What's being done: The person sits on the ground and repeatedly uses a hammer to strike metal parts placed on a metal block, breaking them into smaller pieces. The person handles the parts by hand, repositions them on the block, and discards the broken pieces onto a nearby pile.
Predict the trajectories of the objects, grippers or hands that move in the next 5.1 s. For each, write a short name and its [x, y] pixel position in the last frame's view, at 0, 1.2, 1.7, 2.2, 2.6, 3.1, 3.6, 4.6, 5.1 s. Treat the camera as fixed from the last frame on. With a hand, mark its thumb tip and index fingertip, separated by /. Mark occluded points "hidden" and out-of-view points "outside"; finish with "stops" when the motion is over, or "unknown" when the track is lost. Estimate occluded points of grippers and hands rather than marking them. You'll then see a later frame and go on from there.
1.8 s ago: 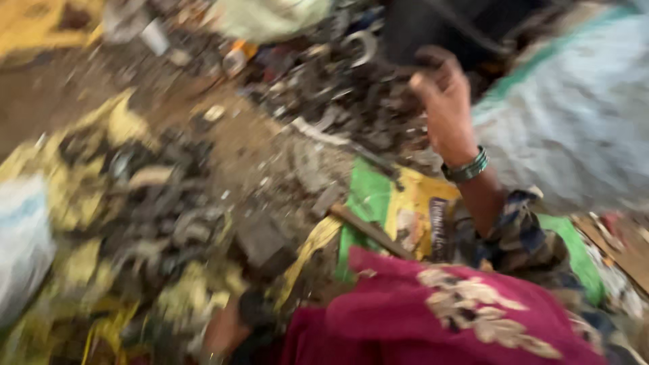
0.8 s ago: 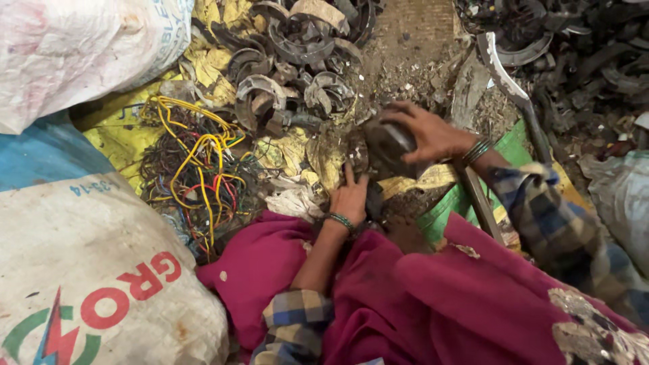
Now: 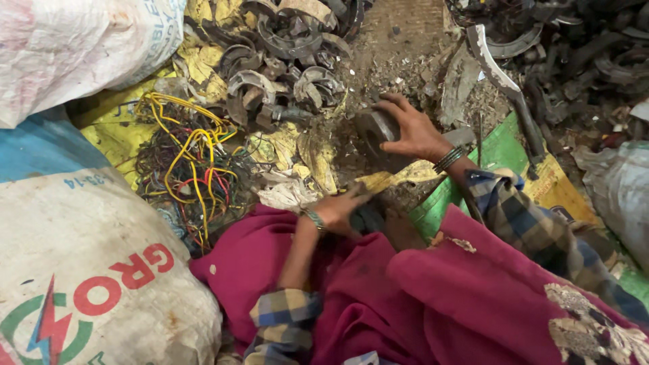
brake shoe with white label: hidden hidden hidden hidden hidden hidden hidden [323, 72] [405, 162]
small dark metal fragment: hidden hidden hidden [326, 156] [349, 171] [320, 168] [303, 146] hidden hidden
left hand: [357, 230]/[369, 189] [358, 172]/[358, 166] [375, 171]/[371, 160] [341, 152]/[341, 149] [351, 174]/[352, 165] [332, 167]/[327, 155] [311, 143]/[305, 132] [301, 106]/[302, 99] [367, 196]/[359, 171]
right hand: [381, 148]/[375, 103] [376, 130]/[406, 84] [387, 155]/[412, 109] [380, 148]/[397, 109] [382, 175]/[377, 164] unknown

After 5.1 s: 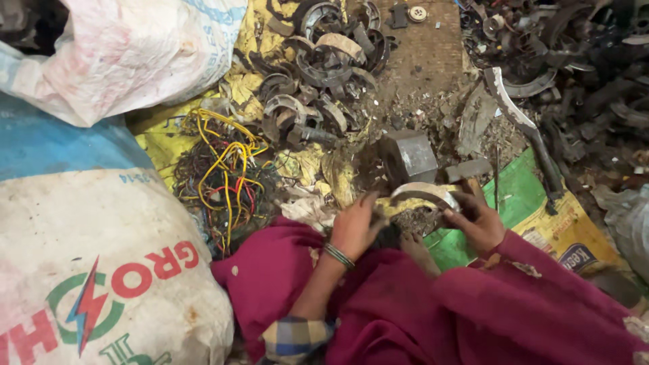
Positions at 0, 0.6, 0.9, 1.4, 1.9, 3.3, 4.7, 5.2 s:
wooden-handled hammer: [472, 182] [472, 182] [472, 182] [472, 182] [472, 182] [472, 182] [476, 199] [480, 179]
black rag: [386, 236] [378, 233] [359, 234] [342, 198] [369, 216] [380, 251] [377, 171] [363, 180]
brake shoe with white label: [424, 194] [438, 199] [436, 203] [432, 193] [402, 199] [391, 220] [390, 167] [391, 160]
left hand: [385, 223]/[379, 199] [371, 219]/[369, 215] [373, 233]/[377, 217] [332, 189]/[321, 171] [358, 208]/[362, 173] [356, 219]/[373, 210] [381, 181]/[372, 164] [369, 168]/[368, 163]
right hand: [448, 212]/[446, 192] [445, 210]/[448, 190] [441, 215]/[443, 193] [442, 207]/[440, 182] [410, 209]/[401, 186] [394, 231]/[387, 208] [468, 219]/[471, 219] [460, 202]/[475, 186]

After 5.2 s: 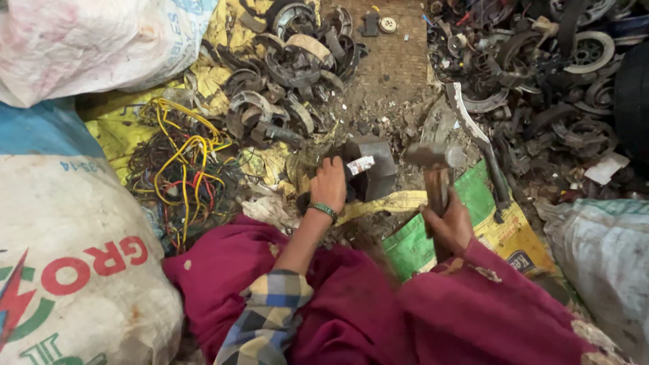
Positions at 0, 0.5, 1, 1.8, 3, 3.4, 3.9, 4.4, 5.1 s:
wooden-handled hammer: [437, 188] [423, 174] [403, 177] [421, 169] [562, 211] [437, 173] [573, 184] [479, 146] [449, 156]
black rag: [327, 182] [324, 186] [322, 189] [320, 186] [319, 197] stops
left hand: [338, 172]/[337, 166] [342, 162]/[341, 158] [344, 166]/[343, 159] [342, 159]/[340, 155] [342, 175]/[342, 169] stops
right hand: [421, 209]/[435, 194] [413, 195]/[428, 177] [410, 181]/[424, 168] [416, 180]/[431, 175] [598, 214]/[594, 166] [429, 191]/[439, 180] [587, 183]/[569, 153] [468, 169]/[470, 165] [455, 174]/[452, 175]

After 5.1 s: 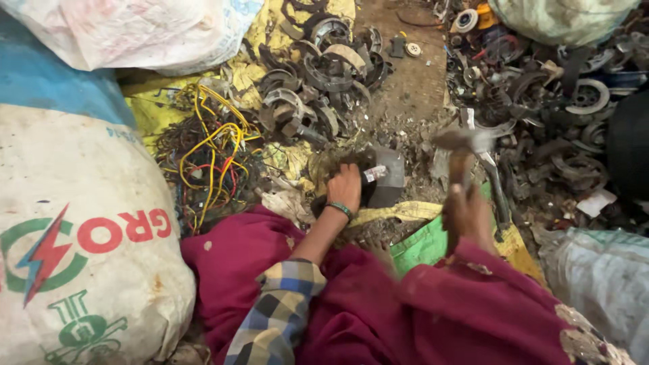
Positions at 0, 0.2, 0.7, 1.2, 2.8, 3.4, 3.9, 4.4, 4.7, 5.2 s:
wooden-handled hammer: [459, 170] [565, 190] [443, 184] [464, 198] [408, 196] [435, 193] [427, 195] [454, 191] [439, 222] [442, 221]
black rag: [327, 199] [325, 202] [325, 198] [319, 203] [346, 176] [370, 202] [365, 198] [359, 206] [345, 212] [358, 214]
brake shoe with white label: [374, 173] [373, 176] [370, 176] [368, 179] [362, 182] [372, 180] [377, 182] [351, 178] [336, 195] [345, 211]
left hand: [351, 180]/[350, 172] [351, 181]/[351, 176] [348, 176]/[348, 172] [346, 180]/[345, 177] [348, 196]/[346, 176] [374, 192]/[365, 170] [375, 197]/[368, 175] [363, 195]/[348, 178] [350, 203]/[342, 183] [357, 219]/[356, 195]
right hand: [460, 190]/[455, 192] [565, 196]/[544, 176] [443, 200]/[442, 203] [457, 204]/[457, 195] [412, 212]/[419, 207] [440, 212]/[436, 207] [441, 218]/[442, 204] [456, 208]/[451, 211] [440, 229]/[447, 226] [387, 224]/[386, 203]

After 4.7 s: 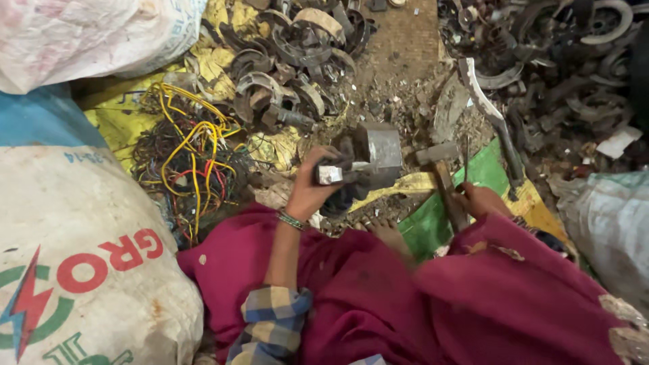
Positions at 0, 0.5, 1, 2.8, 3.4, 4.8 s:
black rag: [345, 191] [358, 191] [303, 167] [301, 184] [406, 225] [404, 237]
brake shoe with white label: [333, 174] [344, 191] [307, 139] hidden hidden hidden
left hand: [348, 180]/[337, 160] [358, 197]/[352, 172] [307, 164]/[286, 145] [304, 180]/[302, 165] [370, 240]/[383, 186] [232, 121]/[234, 120]
right hand: [448, 190]/[456, 186] [390, 197]/[386, 176] [400, 217]/[394, 206] unknown

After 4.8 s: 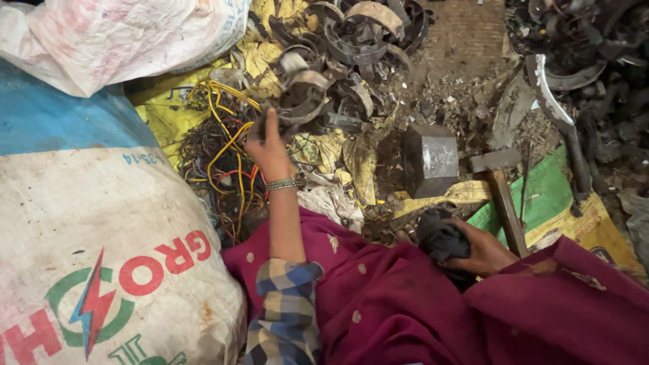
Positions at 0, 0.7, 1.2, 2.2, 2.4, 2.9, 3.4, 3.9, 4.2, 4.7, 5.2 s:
black rag: [442, 239] [440, 211] [458, 210] [502, 205] [512, 190] [455, 198] [443, 206] [384, 186] [393, 178] [392, 179] [386, 174]
brown curved brake shoe: [299, 106] [396, 142] [450, 170] [535, 183] [550, 177] [463, 172] [439, 189] [397, 168] [406, 165] [402, 168] [401, 166]
left hand: [274, 113]/[275, 112] [371, 146]/[373, 140] [420, 178]/[422, 159] [441, 203]/[439, 174] [468, 239]/[479, 220] [440, 210]/[437, 181] [460, 232]/[436, 176] [391, 200]/[385, 167] [397, 191]/[393, 159] [396, 191]/[388, 160] [388, 185]/[389, 156]
right hand: [447, 266]/[441, 221] [472, 213]/[460, 189] [505, 212]/[490, 189] [510, 205]/[510, 188] [515, 195]/[515, 183] [466, 209]/[460, 189] [449, 218]/[461, 189] [413, 258]/[400, 229] [423, 257]/[411, 237] [426, 249]/[413, 233] [439, 255]/[428, 241]

